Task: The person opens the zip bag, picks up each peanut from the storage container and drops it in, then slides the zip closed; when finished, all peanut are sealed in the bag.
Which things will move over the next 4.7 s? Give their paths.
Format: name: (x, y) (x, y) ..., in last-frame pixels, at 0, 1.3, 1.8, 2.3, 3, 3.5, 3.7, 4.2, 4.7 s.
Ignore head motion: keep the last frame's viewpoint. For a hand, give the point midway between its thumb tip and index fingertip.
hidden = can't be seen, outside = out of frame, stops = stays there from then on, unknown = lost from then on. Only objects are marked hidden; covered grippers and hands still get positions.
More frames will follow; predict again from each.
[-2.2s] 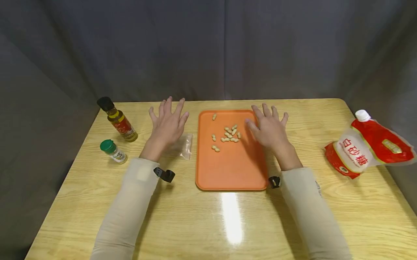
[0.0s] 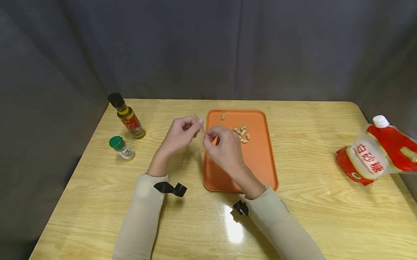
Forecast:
clear plastic zip bag: (203, 136) (203, 140) (203, 140) (203, 140) (192, 145) (199, 141) stops
left hand: (201, 127) (205, 130) (203, 129) (202, 132) (182, 135) (206, 136) (209, 136) (205, 135) (203, 134)
right hand: (207, 137) (203, 131) (202, 132) (203, 134) (207, 137) (210, 137) (214, 136) (215, 127) (224, 147)

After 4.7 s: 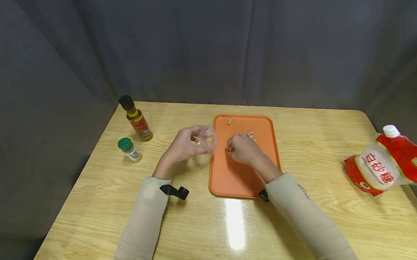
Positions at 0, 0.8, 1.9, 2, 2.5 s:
peanut in shell: (229, 151) (229, 144) (205, 132) (205, 132) hidden
right hand: (230, 151) (230, 145) (206, 133) (206, 133) (210, 131)

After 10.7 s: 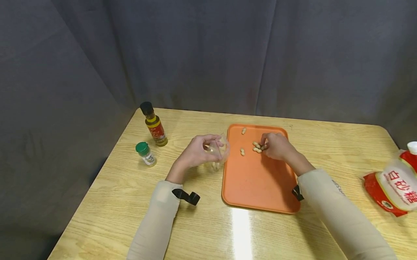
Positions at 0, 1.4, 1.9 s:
peanut in shell: hidden (250, 139) (224, 138)
right hand: (261, 148) (248, 139) (224, 137)

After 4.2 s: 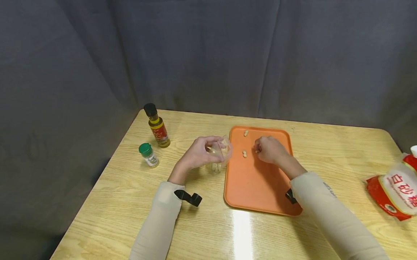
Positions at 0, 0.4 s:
peanut in shell: (257, 151) (256, 141)
right hand: (256, 151) (252, 141)

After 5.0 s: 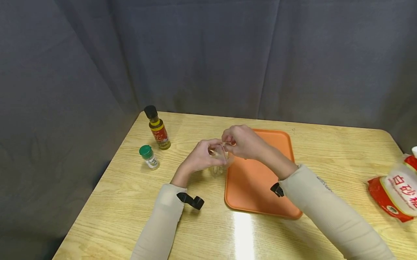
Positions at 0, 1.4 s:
right hand: (223, 145) (250, 141)

